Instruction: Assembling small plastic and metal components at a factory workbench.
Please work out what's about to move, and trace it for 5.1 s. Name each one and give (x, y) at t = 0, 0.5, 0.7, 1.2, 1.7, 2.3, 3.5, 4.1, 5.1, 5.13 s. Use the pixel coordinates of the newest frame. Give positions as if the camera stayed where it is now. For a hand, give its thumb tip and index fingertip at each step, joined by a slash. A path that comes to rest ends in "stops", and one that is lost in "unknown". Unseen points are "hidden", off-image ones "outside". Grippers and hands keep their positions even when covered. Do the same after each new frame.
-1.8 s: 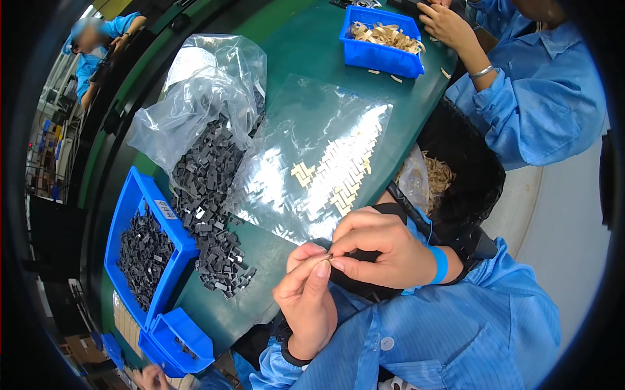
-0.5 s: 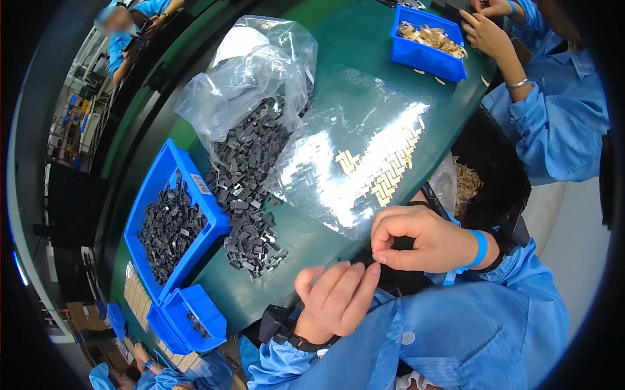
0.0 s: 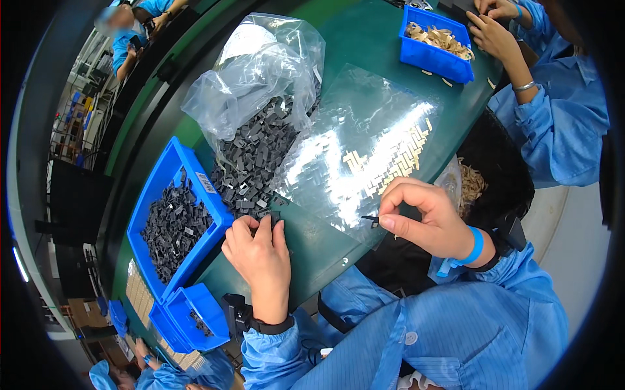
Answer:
small black plastic part: hidden (295, 229) (341, 252) (353, 252) (353, 256) (354, 258) (359, 269) (361, 258) hidden hidden
small black adhesive strip: (370, 218) (363, 227) (360, 240) (355, 245) (352, 244) (354, 247) hidden hidden hidden hidden
left hand: (278, 227)/(267, 220) (291, 237)/(287, 226) (338, 265)/(329, 241) (347, 267)/(342, 244) (355, 268)/(345, 245) (354, 269)/(346, 246) (359, 277)/(349, 236) (350, 267)/(357, 247) (326, 259)/(338, 237) (336, 254)/(351, 230)
right hand: (385, 222)/(386, 220) (374, 235)/(377, 229) (371, 249)/(371, 241) (370, 251)/(371, 248) (366, 253)/(369, 249) (362, 257)/(369, 252) (371, 268)/(371, 266) (366, 256)/(376, 255) (397, 232)/(402, 226) (396, 235)/(400, 230)

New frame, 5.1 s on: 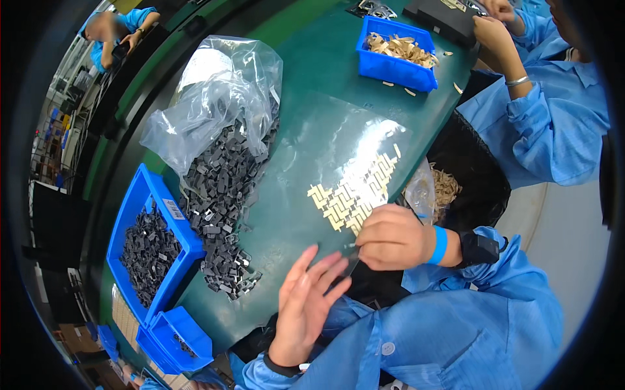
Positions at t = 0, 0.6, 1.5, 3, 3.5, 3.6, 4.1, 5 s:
small adhesive strip with yellow backing: hidden hidden (351, 291) (379, 255) (383, 244) (386, 251) (389, 238) (365, 241)
left hand: (301, 273)/(318, 247) (328, 243)/(318, 219) (333, 301)/(350, 293) (375, 266)/(381, 258) (380, 255)/(383, 243) (378, 252)/(381, 242) (386, 249)/(387, 236) (356, 248)/(357, 239)
right hand: (363, 252)/(366, 247) (350, 238)/(351, 222) (365, 302)/(363, 296) (440, 210)/(438, 202) (397, 248)/(397, 241) (398, 251)/(397, 244) (395, 246)/(397, 239) (464, 173)/(469, 175)

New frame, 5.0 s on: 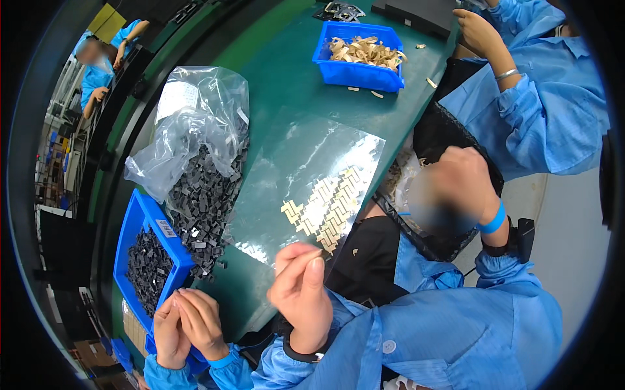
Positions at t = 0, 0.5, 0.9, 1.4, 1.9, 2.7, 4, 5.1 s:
small black plastic part: hidden hidden hidden hidden (304, 299) (300, 279) (307, 273) (308, 273)
small adhesive strip with yellow backing: (324, 253) (337, 272) (329, 252) (315, 242) (290, 292) (310, 257) (306, 263) (307, 268)
left hand: (315, 261)/(318, 252) (332, 283)/(339, 284) (316, 276)/(307, 269) (230, 273)/(221, 265) (297, 309)/(299, 288) (284, 280)/(294, 266) (310, 283)/(301, 264) (300, 283)/(301, 269)
right hand: (437, 172)/(443, 174) (344, 268)/(344, 263) (339, 248)/(342, 247) (327, 245)/(329, 241) (312, 306)/(291, 287) (319, 276)/(313, 258) (317, 271)/(317, 269) (315, 275)/(321, 272)

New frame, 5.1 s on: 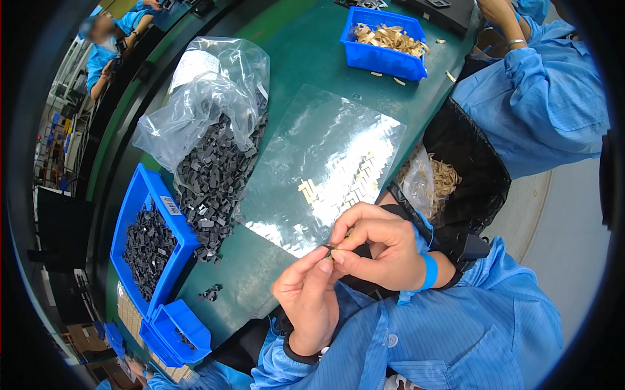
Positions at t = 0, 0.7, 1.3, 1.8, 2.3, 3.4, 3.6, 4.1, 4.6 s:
small black plastic part: (329, 253) (335, 256) (336, 247) (328, 245) (325, 257) (325, 258) (324, 258) (324, 259) (324, 269)
left hand: (320, 264)/(322, 249) (321, 266)/(325, 252) (337, 260)/(331, 241) (323, 261)/(318, 243) (326, 269)/(319, 248) (322, 268)/(317, 249) (319, 268)/(318, 250) (315, 268)/(317, 255) (322, 277)/(316, 258)
right hand: (337, 255)/(345, 252) (341, 255)/(349, 254) (343, 250)/(347, 242) (345, 246)/(347, 239) (338, 255)/(344, 254) (335, 254)/(345, 253) (334, 256)/(344, 254) (333, 259)/(341, 258) (334, 269)/(337, 258)

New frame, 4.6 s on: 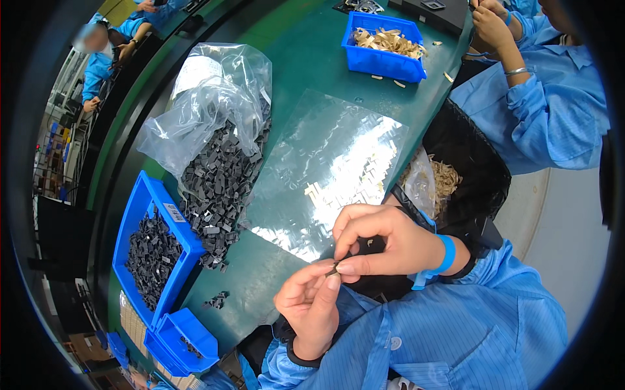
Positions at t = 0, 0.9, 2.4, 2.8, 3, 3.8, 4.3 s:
clear plastic sheet with yellow adhesive strips: (326, 175) (326, 175) (325, 185) (331, 190) (331, 188) (339, 182) (332, 188)
small black plastic part: (333, 271) (342, 259) hidden hidden hidden hidden hidden
small adhesive strip with yellow backing: hidden hidden hidden hidden hidden (342, 214) (339, 264)
left hand: (331, 279)/(325, 260) (348, 277)/(335, 241) (287, 256)/(298, 235) (314, 243)/(305, 222) (319, 240)/(309, 217) (296, 262)/(240, 248) (343, 277)/(347, 264)
right hand: (343, 270)/(346, 260) (345, 268)/(358, 266) (361, 259)/(361, 254) (339, 227)/(339, 215) (339, 220)/(337, 206) (362, 216)/(353, 208) (355, 271)/(350, 257)

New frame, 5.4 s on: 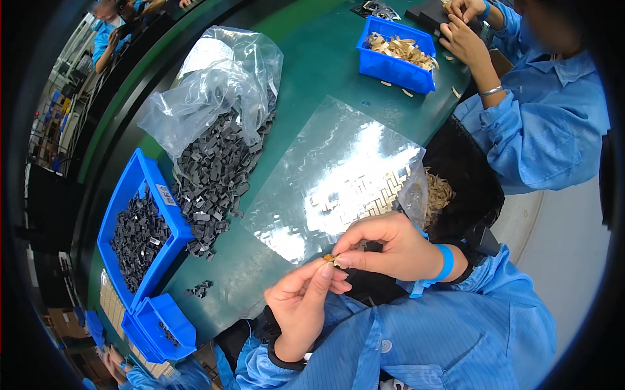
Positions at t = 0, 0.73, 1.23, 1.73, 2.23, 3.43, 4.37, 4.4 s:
small adhesive strip with yellow backing: (330, 259) (321, 263) (318, 257) (331, 284) (340, 290) (311, 250) (316, 247) (316, 247)
left hand: (325, 268)/(331, 258) (313, 264)/(313, 256) (310, 265)/(320, 255) (316, 293)/(327, 295) (329, 303)/(337, 299) (309, 275)/(299, 254) (320, 270)/(307, 245) (320, 270)/(307, 245)
right hand: (345, 261)/(338, 253) (334, 265)/(321, 261) (349, 253)/(344, 249) (425, 203)/(423, 196) (344, 289)/(345, 284) (325, 258)/(321, 252) (327, 261)/(331, 257) (327, 261)/(332, 257)

